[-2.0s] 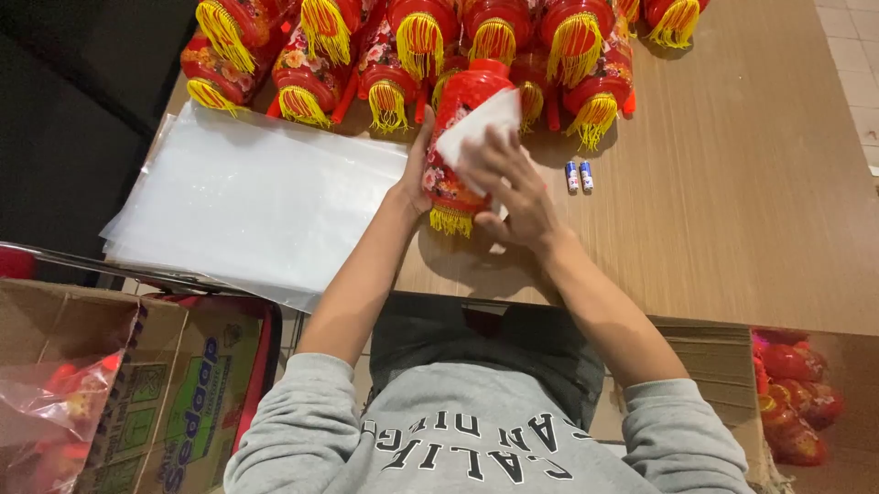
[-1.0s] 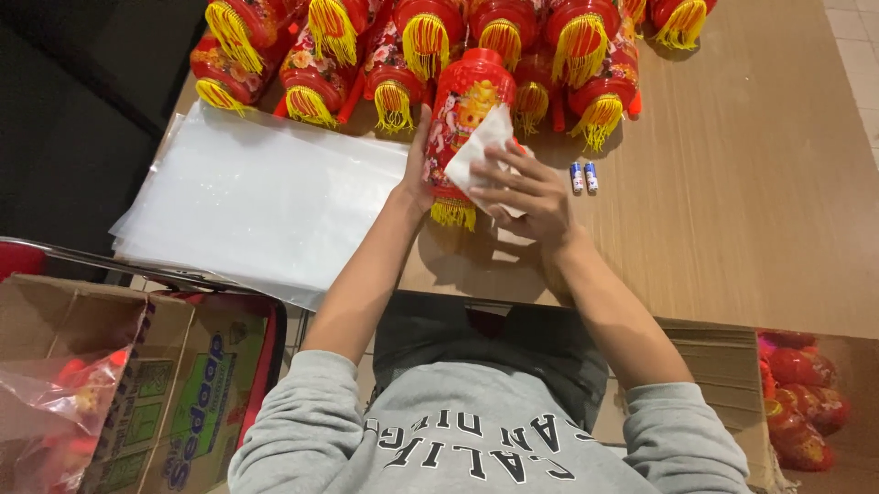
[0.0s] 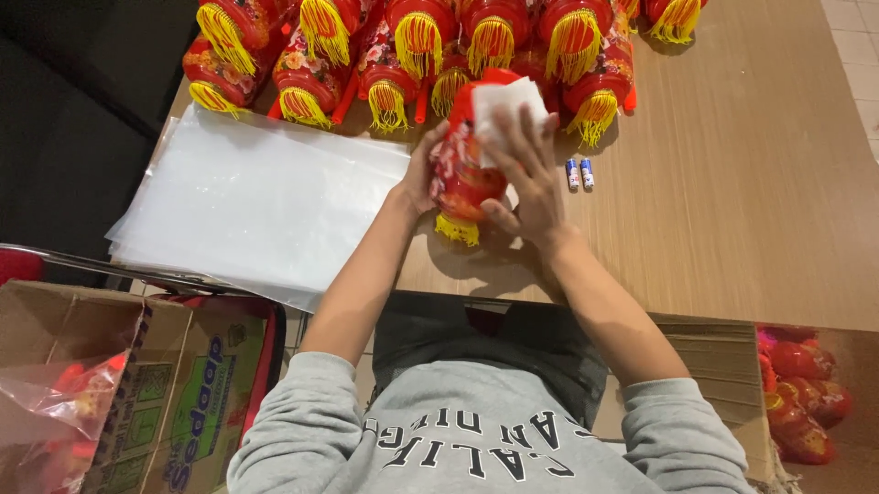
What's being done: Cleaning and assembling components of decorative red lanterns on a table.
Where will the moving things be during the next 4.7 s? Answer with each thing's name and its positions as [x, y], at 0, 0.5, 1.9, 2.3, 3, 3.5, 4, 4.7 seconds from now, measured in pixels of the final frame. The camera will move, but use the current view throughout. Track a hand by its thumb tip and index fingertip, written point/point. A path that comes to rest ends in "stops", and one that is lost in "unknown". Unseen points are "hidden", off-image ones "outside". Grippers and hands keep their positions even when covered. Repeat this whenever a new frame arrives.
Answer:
white wiping tissue: [507, 117] [500, 120] [482, 135] [462, 154] [462, 158] [508, 106] [485, 134] [484, 134]
left hand: [441, 120]/[489, 125] [426, 111]/[483, 116] [423, 110]/[483, 119] [419, 106]/[482, 115] [427, 109]/[487, 121] [439, 115]/[489, 122] [427, 115]/[484, 125] [430, 114]/[482, 125]
right hand: [485, 197]/[484, 135] [487, 193]/[478, 143] [486, 193]/[472, 159] [467, 216]/[453, 186] [467, 216]/[453, 196] [493, 177]/[501, 119] [489, 193]/[475, 159] [491, 194]/[477, 156]

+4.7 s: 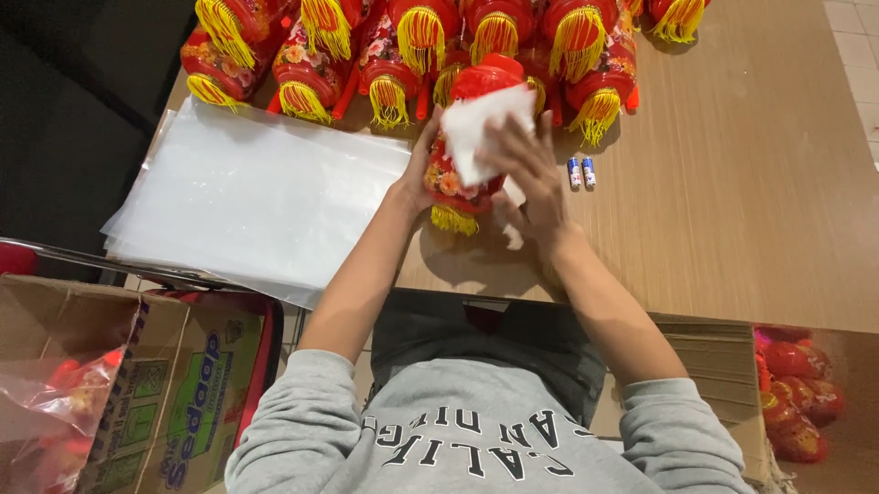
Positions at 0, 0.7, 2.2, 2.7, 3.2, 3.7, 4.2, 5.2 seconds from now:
red lantern with yellow tassel: [475, 140] [478, 137] [471, 133] [462, 120] stops
white wiping tissue: [486, 130] [484, 134] [510, 96] [468, 149] [456, 144] [469, 145] stops
left hand: [432, 109]/[483, 121] [431, 111]/[482, 123] [430, 103]/[488, 110] [421, 104]/[476, 104] [413, 101]/[472, 105] [415, 100]/[472, 97] [408, 98]/[476, 100] [414, 102]/[465, 102]
right hand: [492, 191]/[479, 152] [487, 188]/[480, 145] [508, 163]/[508, 114] [493, 189]/[474, 183] [490, 186]/[473, 181] [470, 196]/[462, 160] [472, 194]/[460, 164] [467, 202]/[458, 174]

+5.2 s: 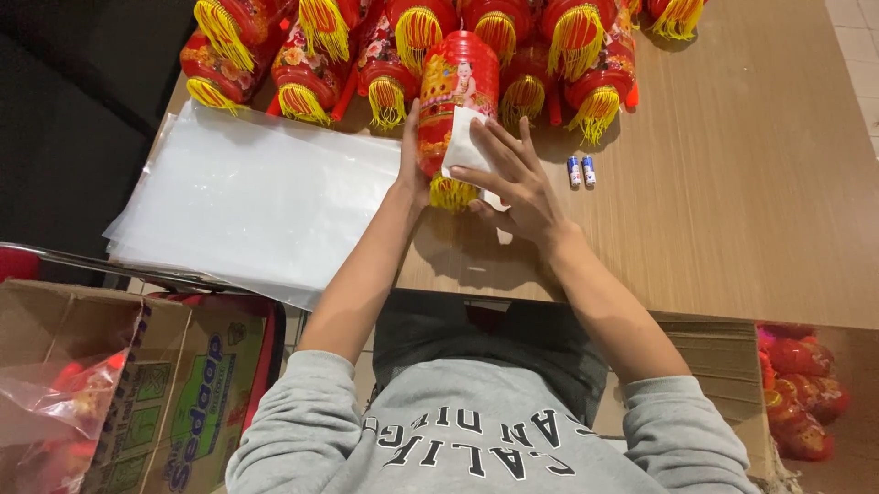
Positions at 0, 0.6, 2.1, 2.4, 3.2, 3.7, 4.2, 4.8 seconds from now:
red lantern with yellow tassel: [457, 114] [451, 117] [465, 123] [458, 120] [466, 122] [479, 146] [486, 154] [491, 162]
white wiping tissue: [468, 144] [479, 149] [469, 164] [477, 152] [471, 164] [512, 132] [491, 157] [545, 134]
left hand: [413, 102]/[463, 102] [401, 101]/[469, 102] [412, 101]/[477, 106] [411, 100]/[471, 100] [420, 102]/[477, 107] [441, 118]/[492, 128] [447, 129]/[491, 141] [462, 141]/[498, 120]
right hand: [466, 202]/[456, 174] [469, 194]/[462, 155] [457, 218]/[444, 177] [471, 199]/[456, 170] [460, 210]/[449, 179] [505, 177]/[500, 112] [475, 219]/[458, 162] [529, 162]/[535, 102]

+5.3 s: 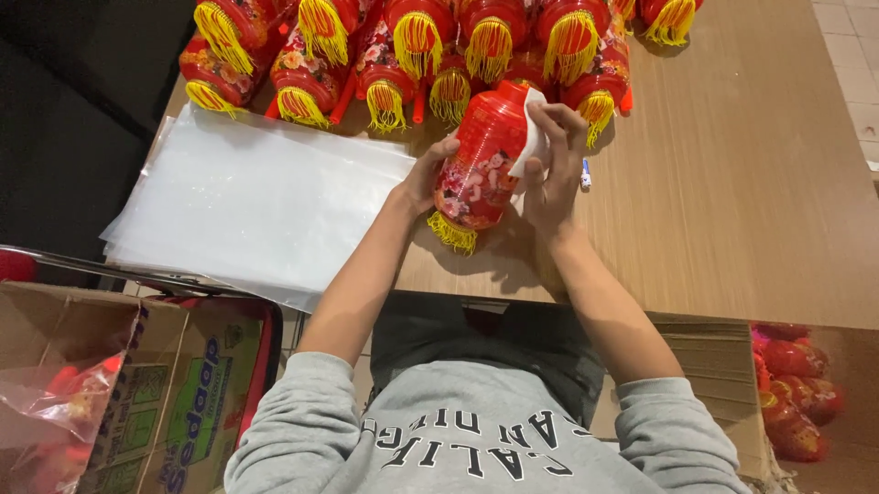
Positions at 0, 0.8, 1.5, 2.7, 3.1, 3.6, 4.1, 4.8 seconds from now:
red lantern with yellow tassel: [485, 162] [482, 162] [481, 162] [482, 163] [486, 180] [485, 184] [488, 195] [480, 182]
white wiping tissue: [532, 134] [535, 137] [528, 134] [531, 138] [541, 142] [552, 140] [549, 149] [560, 126]
left hand: [452, 143]/[496, 129] [454, 124]/[493, 131] [450, 126]/[498, 143] [433, 122]/[498, 148] [451, 138]/[493, 162] [446, 143]/[492, 167] [460, 148]/[490, 169] [435, 136]/[494, 156]
right hand: [535, 160]/[534, 110] [534, 158]/[534, 111] [531, 156]/[532, 113] [540, 156]/[535, 117] [551, 168]/[538, 114] [579, 140]/[556, 117] [556, 164]/[524, 116] [596, 120]/[567, 87]

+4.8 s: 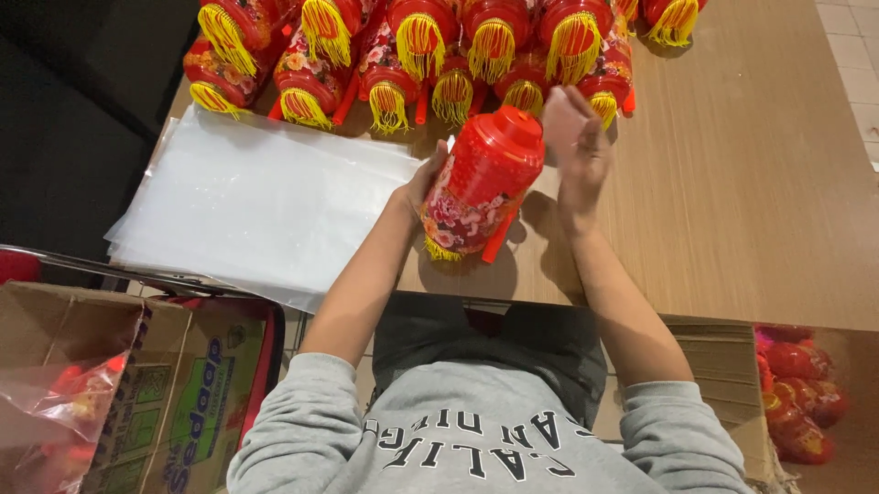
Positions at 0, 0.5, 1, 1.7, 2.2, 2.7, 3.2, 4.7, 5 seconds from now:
red lantern with yellow tassel: [481, 182] [479, 180] [482, 184] [480, 174] [483, 171] [479, 159] [485, 163] [458, 134] [468, 136]
white wiping tissue: [560, 126] [556, 147] [561, 146] [541, 139] [536, 109] [509, 143] [495, 146] [472, 171] [458, 180]
left hand: [436, 137]/[495, 156] [437, 134]/[491, 147] [440, 139]/[496, 157] [435, 132]/[492, 147] [445, 129]/[500, 147] [433, 125]/[490, 138] [445, 128]/[493, 145] [409, 109]/[473, 106] [411, 115]/[482, 116]
right hand: [597, 120]/[567, 88] [540, 130]/[534, 120] [546, 123]/[542, 107] [551, 124]/[555, 102] [536, 147]/[529, 125] [484, 181]/[488, 177] [498, 162]/[488, 145] [466, 206]/[461, 189] [459, 209]/[452, 198]

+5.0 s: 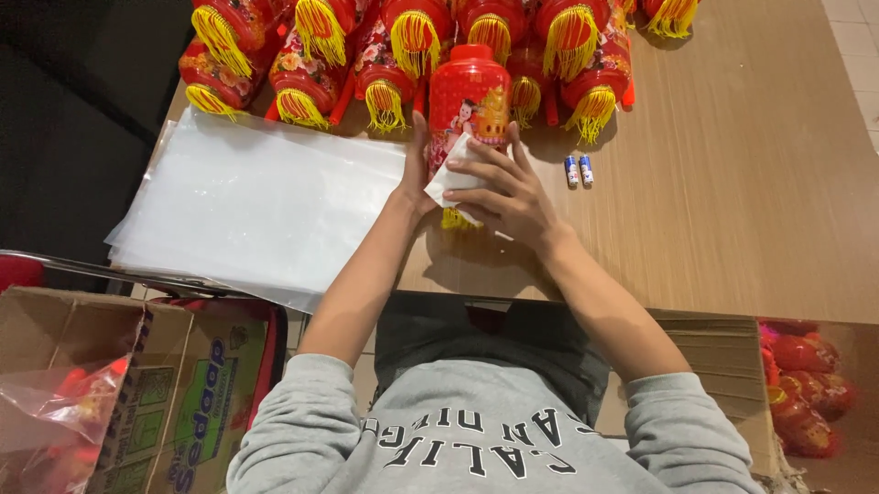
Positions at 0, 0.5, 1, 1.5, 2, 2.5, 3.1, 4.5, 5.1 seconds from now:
red lantern with yellow tassel: [467, 133] [463, 130] [468, 127] [462, 130] [465, 129] [459, 128] [455, 130] [447, 131] [456, 151]
white wiping tissue: [457, 177] [471, 165] [471, 161] [472, 165] [462, 166] [462, 165] [470, 156] [500, 143] hidden
left hand: [409, 112]/[481, 113] [407, 107]/[479, 109] [423, 111]/[473, 107] [405, 110]/[477, 111] [421, 112]/[474, 108] [402, 108]/[469, 106] [393, 110]/[469, 103] [392, 106]/[477, 108] [405, 113]/[471, 112]
right hand: [458, 207]/[451, 196] [465, 202]/[465, 185] [465, 201]/[463, 187] [466, 204]/[466, 187] [462, 205]/[459, 192] [463, 205]/[463, 189] [468, 196]/[472, 174] [495, 160]/[507, 151] [472, 158]/[478, 128]

